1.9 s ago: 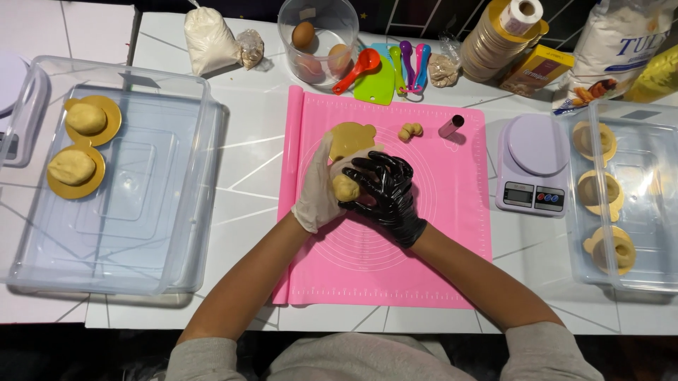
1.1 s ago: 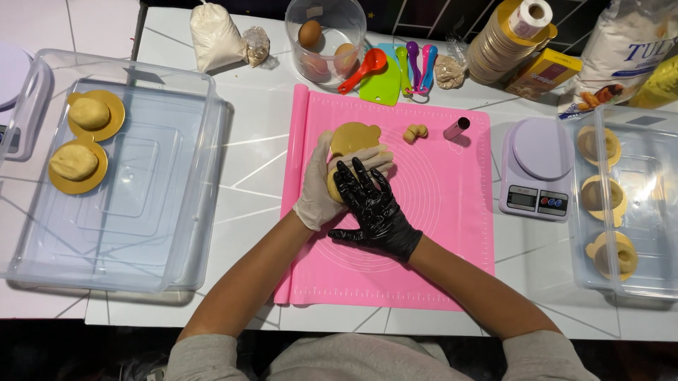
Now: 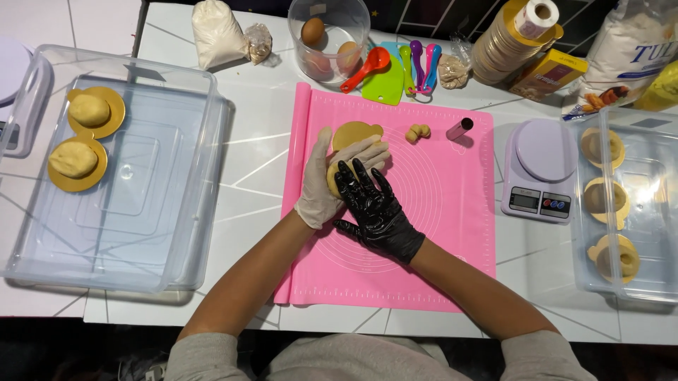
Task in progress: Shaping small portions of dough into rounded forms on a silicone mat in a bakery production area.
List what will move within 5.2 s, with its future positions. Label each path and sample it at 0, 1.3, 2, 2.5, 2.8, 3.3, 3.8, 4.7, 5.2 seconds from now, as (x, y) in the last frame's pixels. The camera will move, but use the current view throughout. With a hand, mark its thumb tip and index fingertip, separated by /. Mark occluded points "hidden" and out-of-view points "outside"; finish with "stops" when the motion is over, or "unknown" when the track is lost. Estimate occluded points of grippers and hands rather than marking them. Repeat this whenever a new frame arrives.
pale yellow dough portion: (337, 179) (339, 179) (339, 181) (334, 172) (336, 172) (342, 174) (348, 176) (372, 171) (372, 177)
left hand: (319, 135)/(376, 138) (320, 139)/(374, 138) (324, 138)/(377, 141) (309, 133)/(366, 133) (309, 134)/(361, 131) (314, 143)/(369, 134) (333, 143)/(389, 151) (371, 159)/(369, 157) (359, 162)/(359, 172)
right hand: (336, 225)/(337, 178) (340, 221)/(340, 178) (337, 229)/(339, 176) (337, 219)/(340, 173) (341, 223)/(340, 182) (339, 222)/(334, 186) (343, 219)/(338, 183) (381, 156)/(380, 151) (379, 159)/(379, 156)

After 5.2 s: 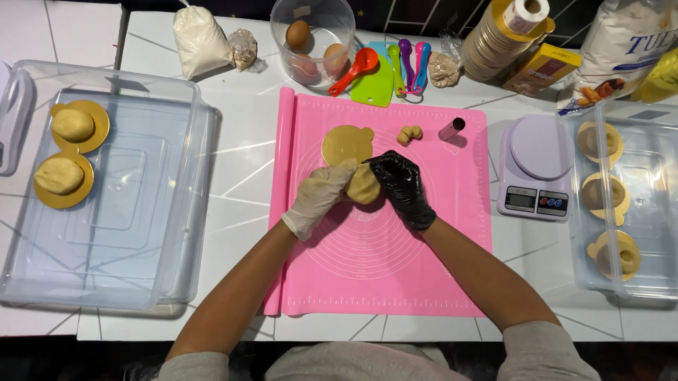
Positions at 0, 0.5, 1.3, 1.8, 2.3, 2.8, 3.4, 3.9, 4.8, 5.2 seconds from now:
pale yellow dough portion: (362, 183) (362, 177) (356, 164) (361, 169) (356, 167) (360, 173) (357, 168) (355, 165) (355, 170) (361, 180)
left hand: (349, 168)/(349, 178) (350, 181)/(353, 167) (359, 162)/(348, 147) (360, 170)/(351, 156) (351, 161)/(344, 156) (364, 169)/(354, 156) (362, 173)/(353, 160) (357, 169)/(348, 157) (352, 164)/(346, 158) (360, 173)/(355, 164)
right hand: (368, 164)/(368, 162) (375, 163)/(375, 161) (360, 170)/(366, 159) (371, 163)/(373, 158) (362, 168)/(368, 151) (369, 164)/(370, 156) (372, 162)/(372, 148) (364, 168)/(370, 148) (365, 165)/(367, 154) (365, 167)/(366, 162)

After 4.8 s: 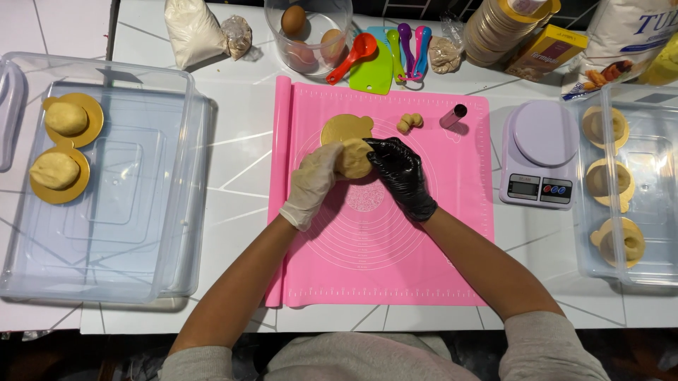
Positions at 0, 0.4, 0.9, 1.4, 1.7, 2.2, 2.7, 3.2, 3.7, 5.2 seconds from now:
left hand: (351, 153)/(346, 147) (360, 162)/(355, 153) (358, 156)/(354, 152) (361, 165)/(352, 153) (362, 158)/(355, 146) (360, 159)/(353, 148) (352, 151)/(346, 150) (357, 152)/(344, 144) (364, 159)/(349, 139) (362, 162)/(352, 147)

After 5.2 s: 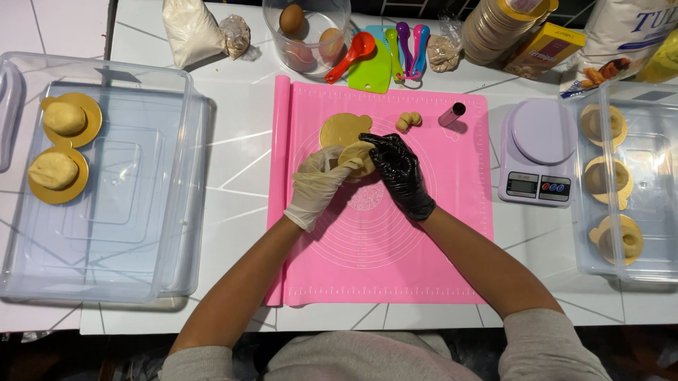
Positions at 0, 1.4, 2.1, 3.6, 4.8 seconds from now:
left hand: (361, 161)/(350, 146) (361, 159)/(351, 145) (359, 154)/(351, 144) (343, 149)/(344, 156) (361, 163)/(354, 153)

